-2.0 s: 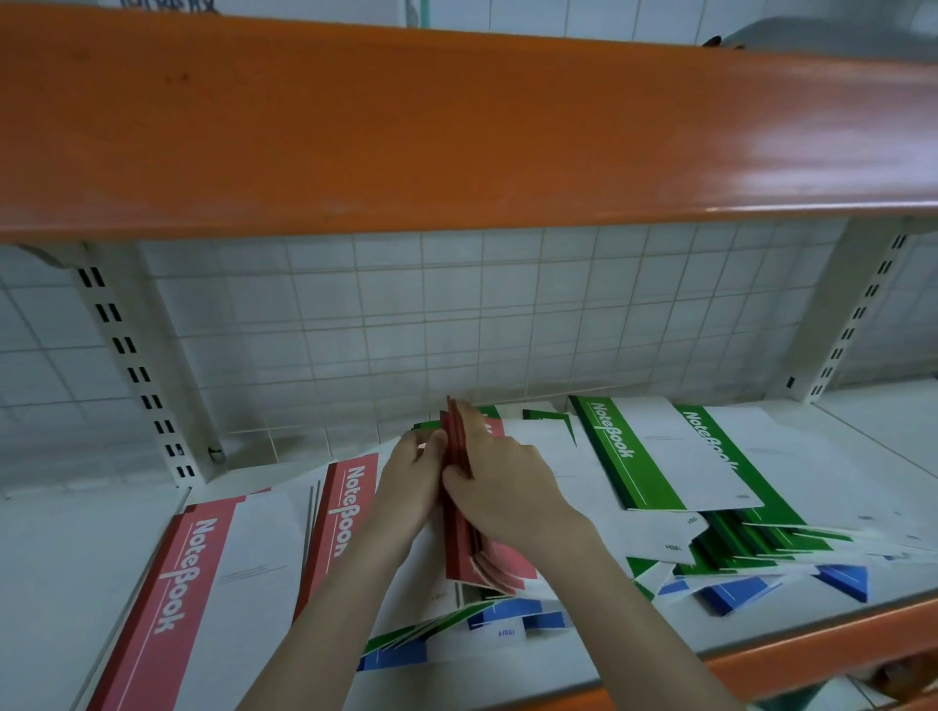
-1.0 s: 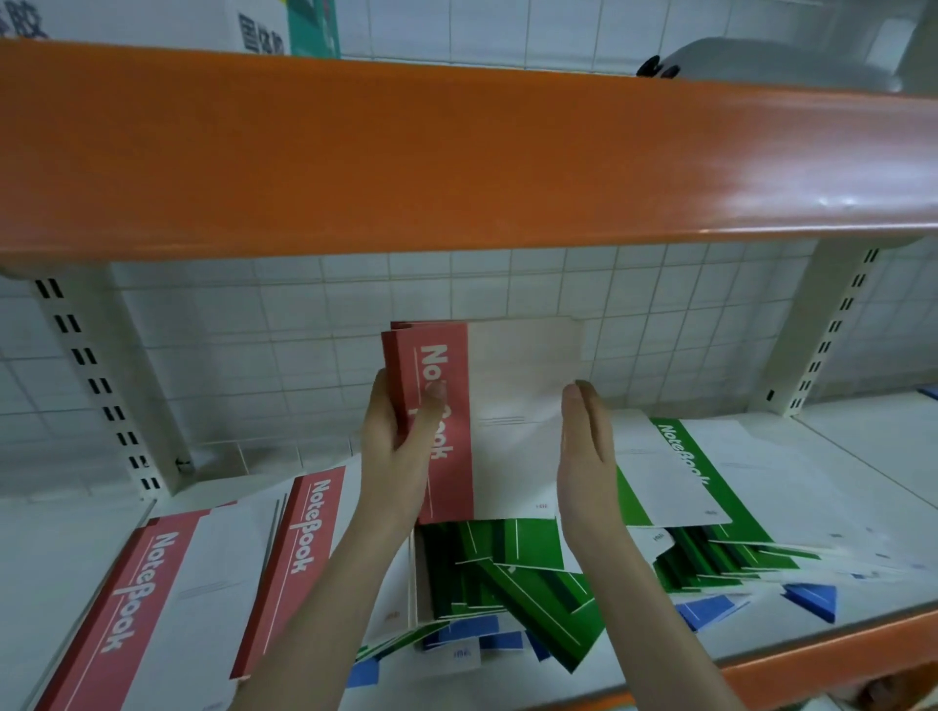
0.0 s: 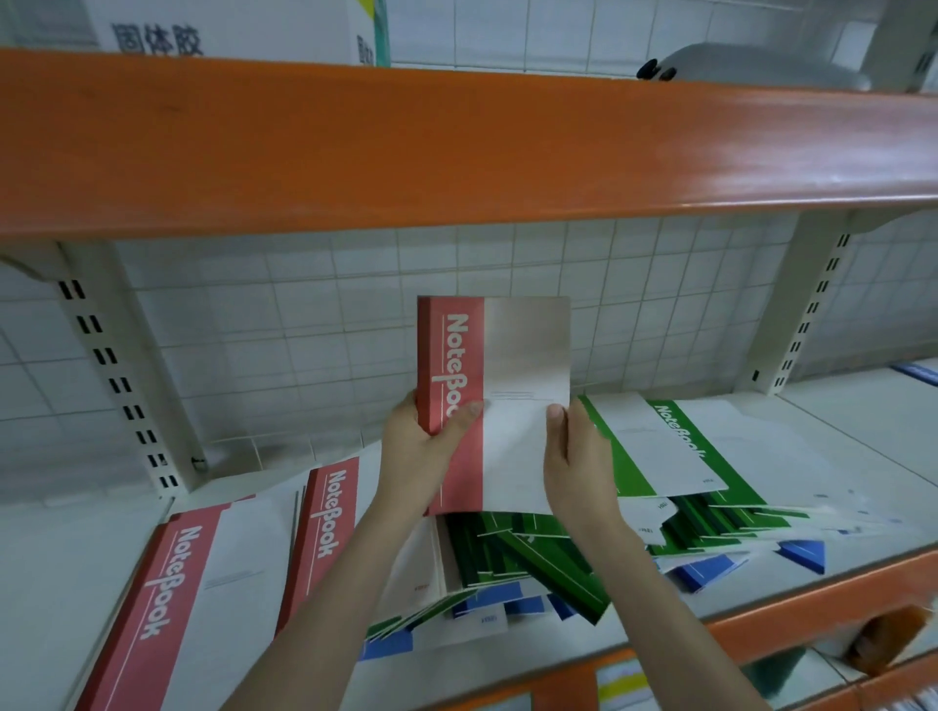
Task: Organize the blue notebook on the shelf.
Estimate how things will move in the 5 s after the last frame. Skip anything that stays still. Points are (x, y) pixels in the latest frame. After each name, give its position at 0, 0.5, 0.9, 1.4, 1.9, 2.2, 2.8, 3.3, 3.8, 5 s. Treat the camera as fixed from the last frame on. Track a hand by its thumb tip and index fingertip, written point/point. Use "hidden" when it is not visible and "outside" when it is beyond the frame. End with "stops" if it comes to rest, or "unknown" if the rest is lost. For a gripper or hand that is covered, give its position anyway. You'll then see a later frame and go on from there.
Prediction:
stack of red and white notebooks: (495, 405) (568, 462) (769, 500) outside outside outside outside outside outside outside
left hand: (482, 401)/(466, 383) (510, 411)/(527, 429) (698, 438)/(715, 462) outside outside outside outside outside outside outside
right hand: (553, 399)/(546, 434) (639, 435)/(623, 475) (856, 489)/(848, 530) outside outside outside outside outside outside outside

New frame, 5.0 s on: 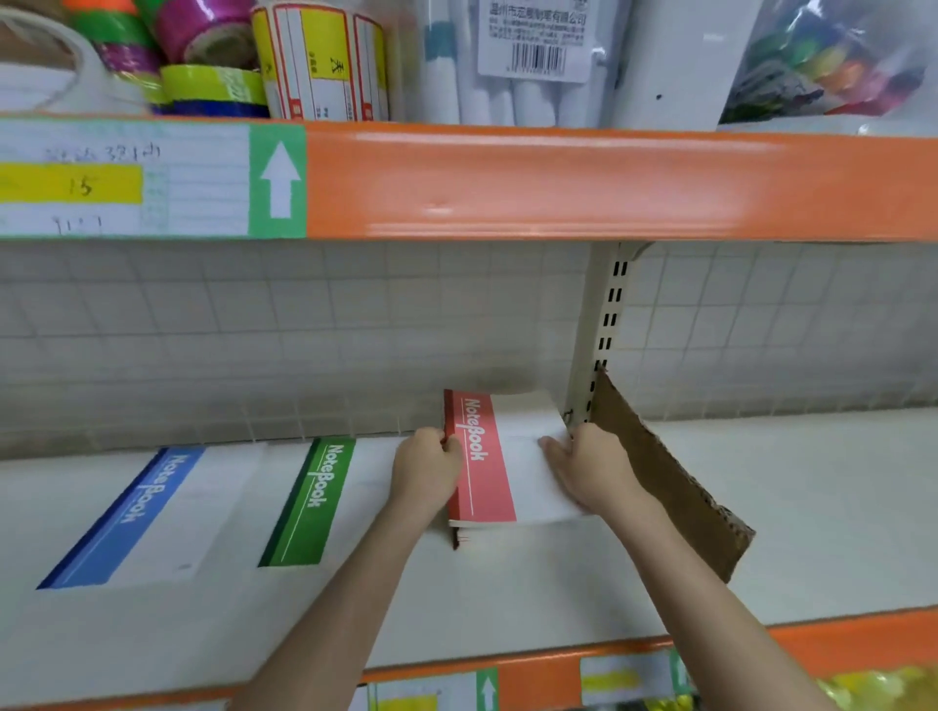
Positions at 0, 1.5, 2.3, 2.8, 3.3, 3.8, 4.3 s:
left hand: (450, 433)/(453, 459) (458, 425)/(464, 426) (440, 437)/(475, 427) (496, 537)/(461, 455) (501, 517)/(476, 456) (510, 514)/(475, 451) (425, 476)/(419, 455)
right hand: (546, 435)/(572, 458) (539, 428)/(541, 419) (563, 428)/(539, 428) (531, 493)/(546, 432) (538, 527)/(547, 463) (551, 492)/(568, 441) (531, 447)/(529, 427)

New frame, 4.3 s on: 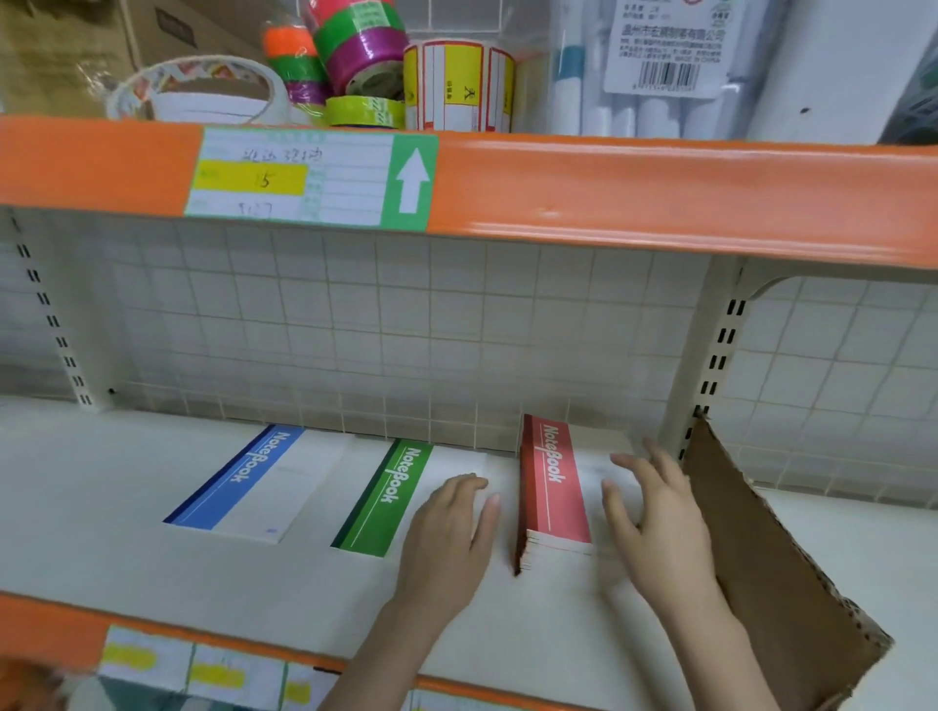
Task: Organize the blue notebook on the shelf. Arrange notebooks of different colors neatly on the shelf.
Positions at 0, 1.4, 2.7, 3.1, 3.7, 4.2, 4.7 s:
left hand: (494, 491)/(491, 470) outside outside outside outside outside outside
right hand: (610, 483)/(610, 463) outside outside outside outside outside outside

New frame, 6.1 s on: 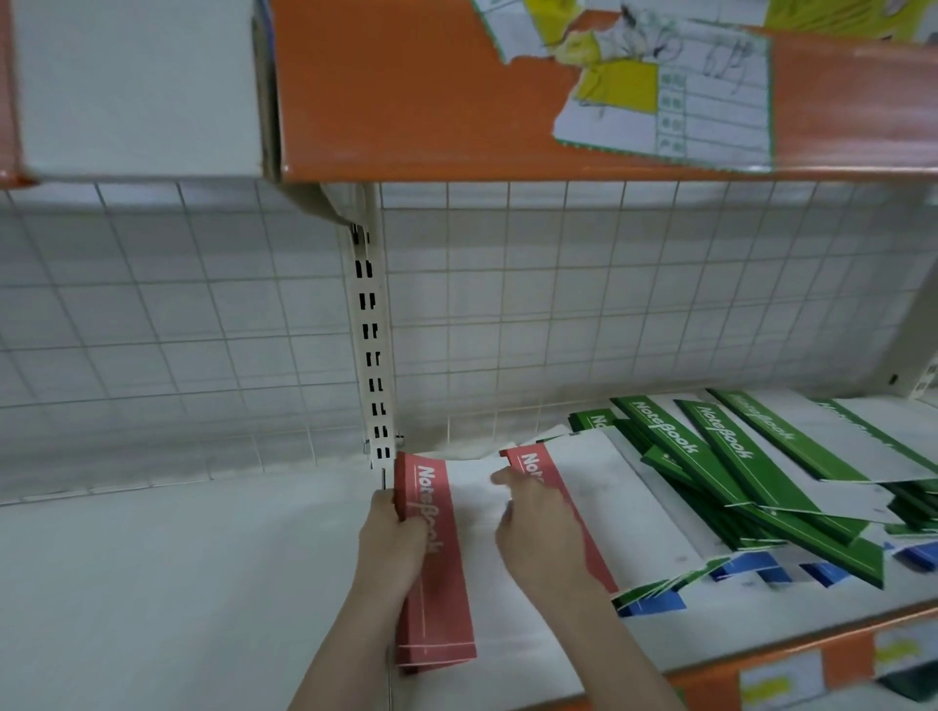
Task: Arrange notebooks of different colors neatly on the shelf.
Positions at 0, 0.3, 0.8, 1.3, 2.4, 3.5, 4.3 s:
second stack of red and white notebooks: (476, 557) (464, 558) (460, 561) (462, 561) (488, 533) (464, 522) (480, 491)
left hand: (415, 524)/(419, 499) (399, 524)/(404, 504) (398, 518)/(402, 505) (409, 468)/(414, 507) (409, 490)/(402, 497) (426, 479)/(424, 476) (433, 433)/(431, 421)
right hand: (514, 502)/(494, 470) (530, 505)/(554, 486) (521, 493)/(525, 473) (419, 515)/(405, 493) (496, 546)/(460, 459) (386, 617)/(415, 500) (531, 440)/(521, 435)

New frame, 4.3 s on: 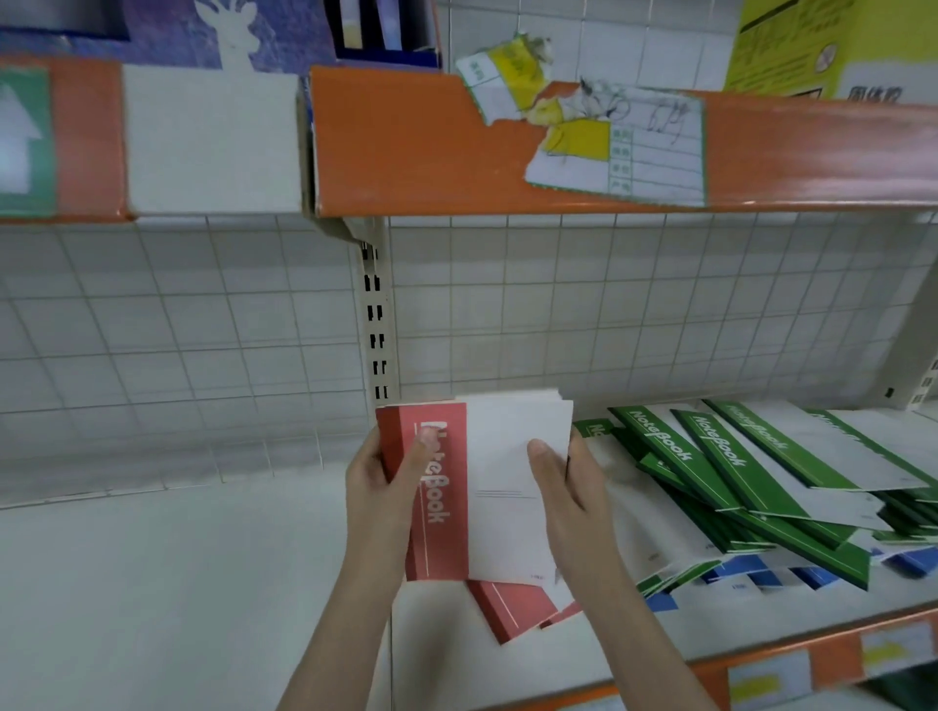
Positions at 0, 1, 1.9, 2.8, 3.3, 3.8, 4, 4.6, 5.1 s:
second stack of red and white notebooks: (478, 490) (689, 504) outside outside outside outside outside outside outside
left hand: (435, 434)/(432, 423) (626, 449)/(626, 468) outside outside outside outside outside outside outside
right hand: (526, 441)/(517, 438) (751, 501)/(753, 538) outside outside outside outside outside outside outside

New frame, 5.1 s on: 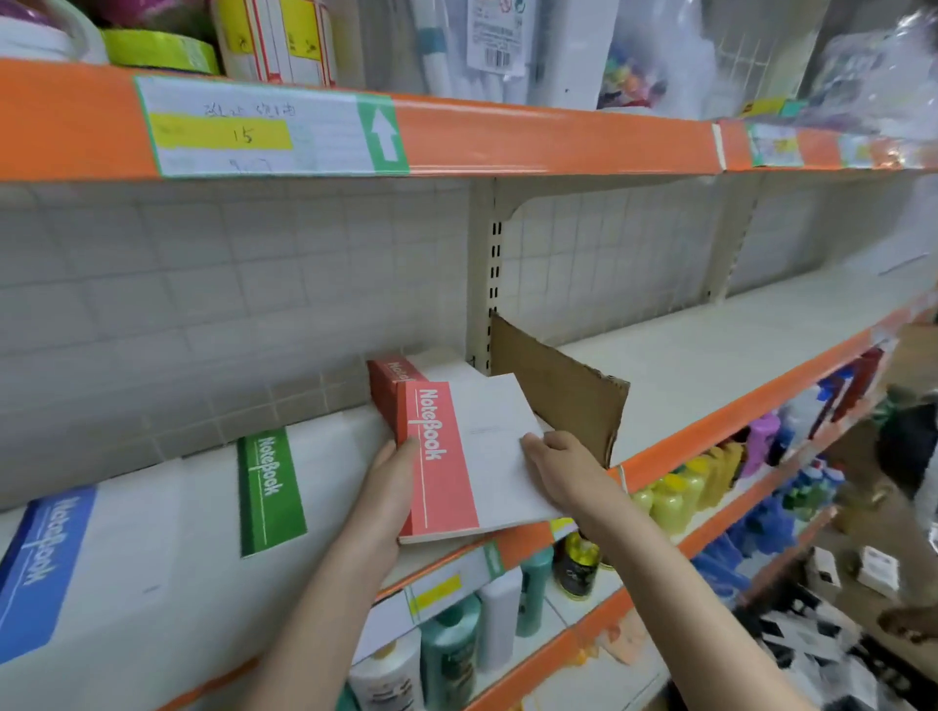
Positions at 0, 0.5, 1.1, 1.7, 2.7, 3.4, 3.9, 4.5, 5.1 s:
second stack of red and white notebooks: (473, 456) (473, 389) (454, 372) (450, 382) (457, 383) hidden hidden hidden hidden
left hand: (421, 432)/(438, 434) (418, 397)/(438, 404) (409, 373)/(424, 375) (404, 391)/(418, 390) (293, 425)/(283, 419) outside unknown
right hand: (528, 430)/(525, 455) (503, 371)/(527, 383) (479, 358)/(479, 363) (474, 367)/(474, 371) (386, 386)/(384, 378) outside unknown

